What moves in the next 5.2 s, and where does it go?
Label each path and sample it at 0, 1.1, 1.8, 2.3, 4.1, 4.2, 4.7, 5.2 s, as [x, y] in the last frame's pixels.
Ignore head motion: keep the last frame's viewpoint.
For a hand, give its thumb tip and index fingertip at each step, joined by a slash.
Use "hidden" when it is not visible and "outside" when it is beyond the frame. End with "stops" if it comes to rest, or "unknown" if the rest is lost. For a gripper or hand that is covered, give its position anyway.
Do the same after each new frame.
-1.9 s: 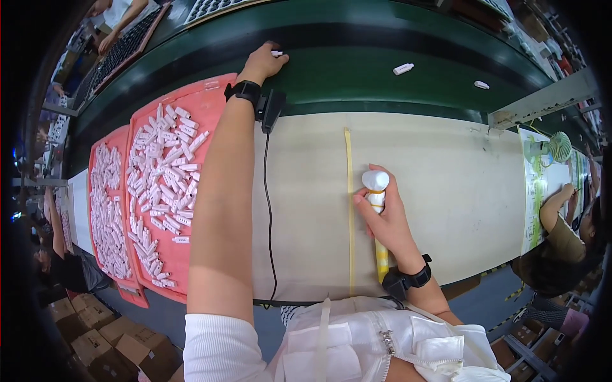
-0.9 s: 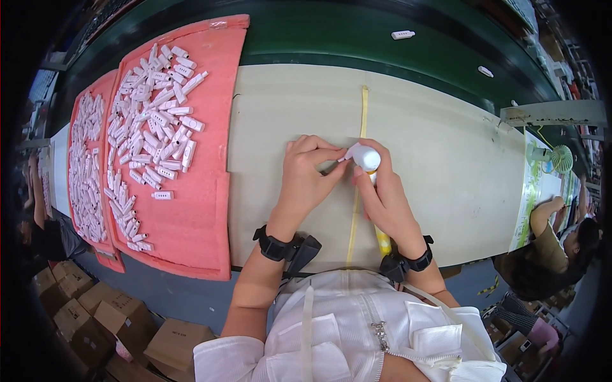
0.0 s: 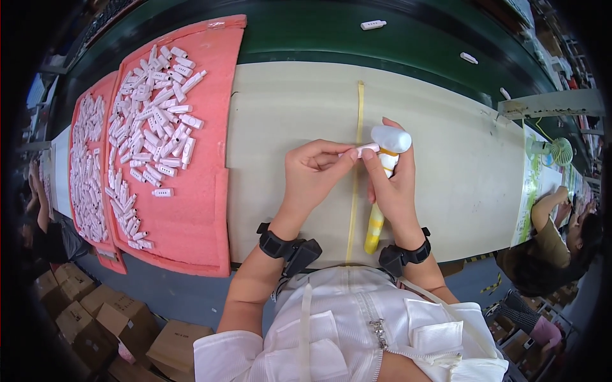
small pink plastic tube: [373, 25] [373, 25] [351, 93] [349, 150] hidden hidden hidden hidden
small pink plastic tube: [469, 58] [469, 58] [469, 58] [469, 58] [469, 58] [469, 58] [415, 97] [353, 144]
left hand: [350, 157]/[351, 151] [334, 30]/[325, 10] [323, 104]/[316, 100] [344, 161]/[344, 149] [183, 123]/[191, 109] [257, 75]/[260, 68] [363, 22]/[358, 16] [345, 152]/[344, 139]
right hand: [367, 152]/[382, 125] [365, 151]/[377, 128] [363, 153]/[375, 127] [360, 167]/[363, 135] [368, 151]/[383, 126] [364, 155]/[377, 128] [361, 155]/[374, 128] [371, 159]/[371, 132]

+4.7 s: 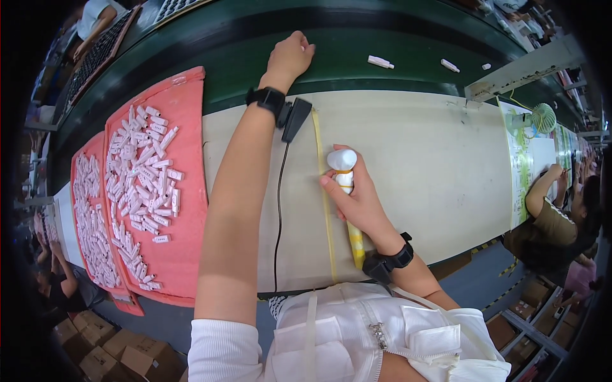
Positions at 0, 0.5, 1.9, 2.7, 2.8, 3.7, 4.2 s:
small pink plastic tube: [329, 124] [303, 176] [318, 184] hidden hidden hidden hidden
small pink plastic tube: [381, 62] [381, 62] [381, 62] [381, 62] [304, 71] [313, 176] [315, 173]
left hand: [310, 46]/[306, 40] [312, 178]/[308, 167] [319, 189]/[319, 180] [291, 83]/[293, 62] [302, 65]/[312, 45] [315, 182]/[311, 171] [316, 182]/[314, 172]
right hand: [325, 179]/[335, 150] [333, 181]/[331, 155] [327, 180]/[343, 147] [325, 182]/[334, 152] [325, 183]/[333, 152] [327, 189]/[327, 162] [329, 180]/[334, 155]

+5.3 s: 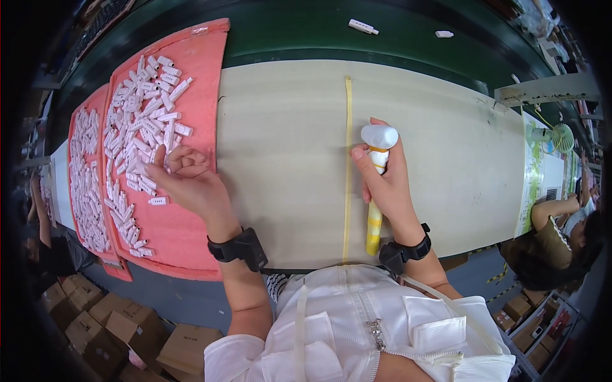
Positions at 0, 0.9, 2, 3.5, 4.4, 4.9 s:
white-headed mallet with yellow handle: [377, 178] [373, 179] [372, 182] [367, 178] [367, 185] [367, 187]
small pink plastic tube: [362, 27] [340, 35] [341, 148] hidden hidden hidden
small pink plastic tube: [444, 34] [444, 34] [444, 34] [444, 34] [338, 146] [336, 150]
left hand: [162, 152]/[176, 137] [334, 47]/[328, 39] [335, 160]/[334, 149] [334, 27]/[334, 12] [332, 151]/[329, 140] [334, 159]/[331, 151]
right hand: [358, 150]/[371, 123] [352, 155]/[362, 126] [358, 155]/[363, 129] [346, 157]/[358, 127] [356, 156]/[356, 130] [351, 162]/[352, 130]

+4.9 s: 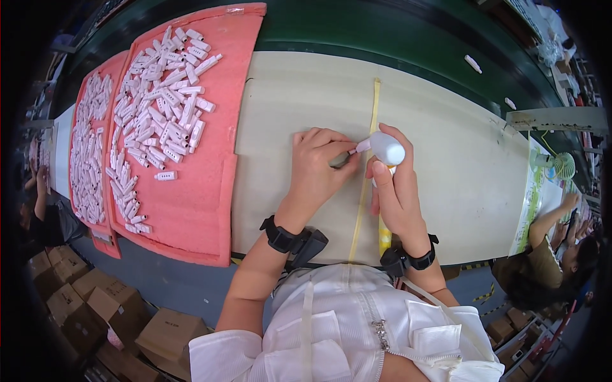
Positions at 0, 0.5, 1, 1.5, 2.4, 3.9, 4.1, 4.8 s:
white-headed mallet with yellow handle: [385, 186] [396, 179] [394, 180] [390, 180] [391, 179] [390, 177] [391, 180] [387, 174]
small pink plastic tube: [362, 146] [374, 151] [379, 151] [194, 113] hidden hidden hidden hidden
small pink plastic tube: [472, 64] [472, 64] [472, 64] [472, 64] [472, 64] [472, 64] [472, 64] [395, 17]
heap of small pink plastic tubes: [161, 108] [161, 108] [161, 108] [161, 108] [154, 111] [138, 136] [139, 146] [148, 144]
left hand: [353, 156]/[351, 148] [364, 160]/[362, 153] [367, 161]/[371, 144] [194, 129]/[215, 110] [203, 118]/[205, 94] [183, 130]/[173, 106] [176, 149]/[169, 125] [355, 24]/[363, 16]
right hand: [374, 159]/[376, 130] [387, 147]/[401, 124] [379, 151]/[399, 125] [380, 148]/[390, 127] [381, 149]/[389, 125] [381, 149]/[390, 124] [379, 151]/[389, 125] [375, 154]/[385, 126]

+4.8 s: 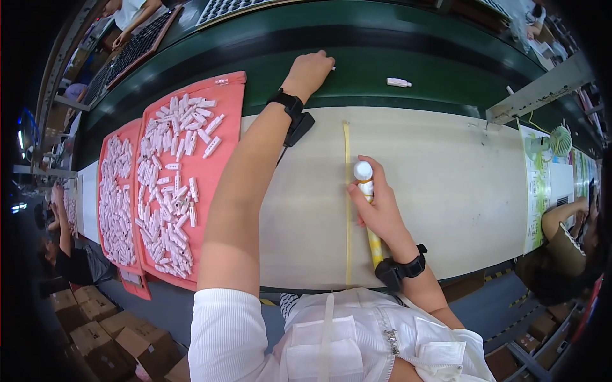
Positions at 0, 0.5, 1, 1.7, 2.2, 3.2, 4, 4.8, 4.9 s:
white-headed mallet with yellow handle: [368, 202] [369, 207] [366, 211] [376, 204] [374, 206] [369, 206] [362, 217] [376, 205] [375, 205]
small pink plastic tube: [332, 68] [297, 188] [338, 183] [340, 180] [347, 187] hidden hidden hidden hidden
small pink plastic tube: [399, 83] [399, 83] [399, 83] [399, 83] [399, 83] [319, 81] [337, 184] [348, 187] [347, 187]
left hand: [324, 71]/[330, 61] [311, 185]/[303, 177] [344, 189]/[342, 179] [340, 191]/[339, 181] [344, 190]/[344, 183] [312, 82]/[323, 62] [335, 191]/[332, 183] [345, 194]/[345, 187] [345, 194]/[345, 186]
right hand: [353, 188]/[360, 161] [355, 185]/[360, 161] [357, 189]/[355, 166] [359, 181]/[367, 157] [353, 185]/[370, 154] [351, 188]/[364, 160] [348, 197]/[349, 173] [357, 181]/[372, 155] [355, 182]/[371, 155]

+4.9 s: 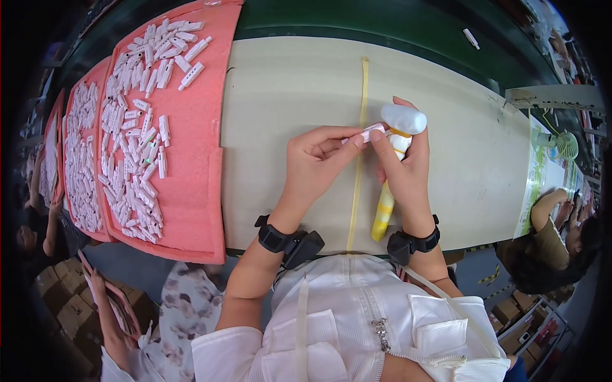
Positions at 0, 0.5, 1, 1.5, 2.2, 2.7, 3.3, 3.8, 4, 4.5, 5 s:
white-headed mallet with yellow handle: [395, 161] [388, 163] [384, 164] [389, 158] [384, 154] [384, 174] [376, 178] [396, 167] [394, 168] stops
small pink plastic tube: [471, 38] [471, 38] [471, 38] [471, 38] [440, 16] [362, 127] [351, 135] [377, 134] [378, 135] [193, 94] [162, 99]
left hand: [359, 142]/[359, 133] [345, 139]/[343, 126] [245, 115]/[234, 101] [400, 37]/[408, 9] [394, 22]/[390, 16] [346, 139]/[344, 126] [349, 143]/[348, 135] [359, 145]/[361, 137] [361, 146]/[364, 136] [199, 108]/[206, 97] [263, 101]/[269, 92]
right hand: [377, 130]/[394, 102] [368, 133]/[387, 106] [365, 138]/[383, 109] [381, 127]/[391, 105] [381, 126]/[393, 103] [375, 142]/[376, 117] [363, 146]/[368, 120] [378, 136]/[394, 108] [374, 141]/[393, 112] [371, 134]/[385, 109] [369, 136]/[379, 110]

